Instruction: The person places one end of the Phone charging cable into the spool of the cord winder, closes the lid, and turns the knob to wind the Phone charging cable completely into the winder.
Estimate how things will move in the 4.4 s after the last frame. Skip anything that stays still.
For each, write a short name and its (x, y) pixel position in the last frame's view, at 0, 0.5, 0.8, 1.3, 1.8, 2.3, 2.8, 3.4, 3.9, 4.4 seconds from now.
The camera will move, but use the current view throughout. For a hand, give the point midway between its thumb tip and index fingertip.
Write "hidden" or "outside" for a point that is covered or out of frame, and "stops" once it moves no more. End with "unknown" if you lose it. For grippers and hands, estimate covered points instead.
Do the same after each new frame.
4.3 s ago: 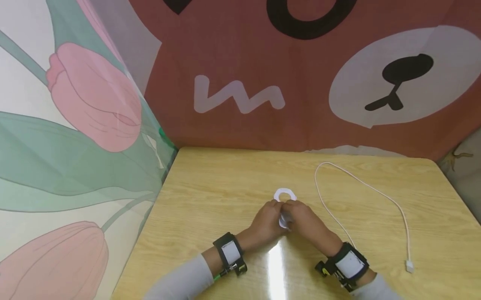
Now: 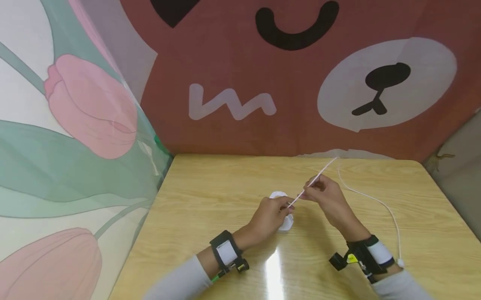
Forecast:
white phone charging cable: (337, 167) (345, 169) (335, 162) (339, 173) (355, 186) (308, 189) (317, 185) (316, 181) (313, 176) (310, 183)
left hand: (297, 207) (281, 203) (276, 198) (281, 198) (264, 198) (250, 192) (236, 184) (220, 180) (209, 176) (202, 181)
right hand: (307, 188) (309, 186) (303, 196) (291, 197) (305, 192) (317, 190) (333, 187) (346, 183) (353, 177) (346, 184)

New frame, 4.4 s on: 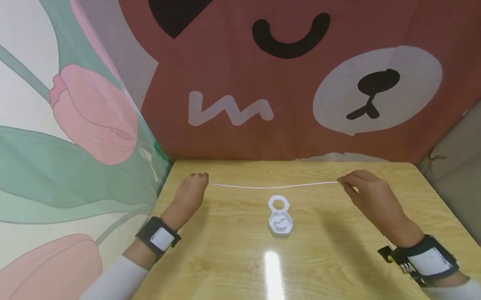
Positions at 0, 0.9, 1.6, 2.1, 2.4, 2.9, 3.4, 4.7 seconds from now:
white phone charging cable: (308, 185) (292, 192) (296, 186) (302, 175) (304, 170) (299, 167) (293, 166) (308, 179)
left hand: (202, 184) (292, 198) (285, 188) (270, 176) (266, 171) (248, 168) (232, 168) (313, 186)
right hand: (343, 185) (303, 195) (312, 189) (336, 179) (351, 175) (366, 170) (377, 166) (329, 177)

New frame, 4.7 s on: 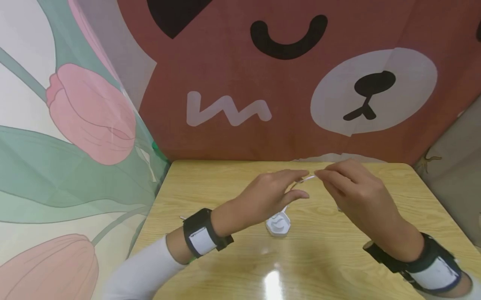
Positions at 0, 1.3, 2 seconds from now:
white phone charging cable: (304, 179) (286, 172) (291, 171)
left hand: (309, 185) (267, 171) (256, 172)
right hand: (325, 177) (346, 175) (373, 171)

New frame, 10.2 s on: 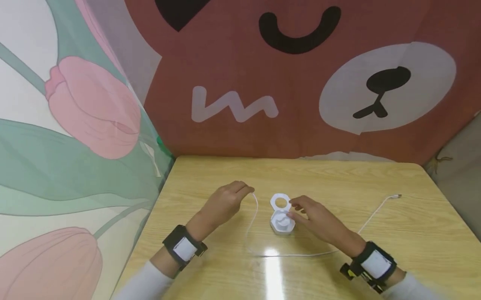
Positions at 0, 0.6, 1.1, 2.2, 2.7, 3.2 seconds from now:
white phone charging cable: (301, 255) (296, 279) (331, 299) outside outside hidden
left hand: (249, 191) (272, 208) (275, 216) (275, 220) (280, 227) unknown
right hand: (292, 208) (286, 214) (292, 215) (291, 219) (291, 219) unknown

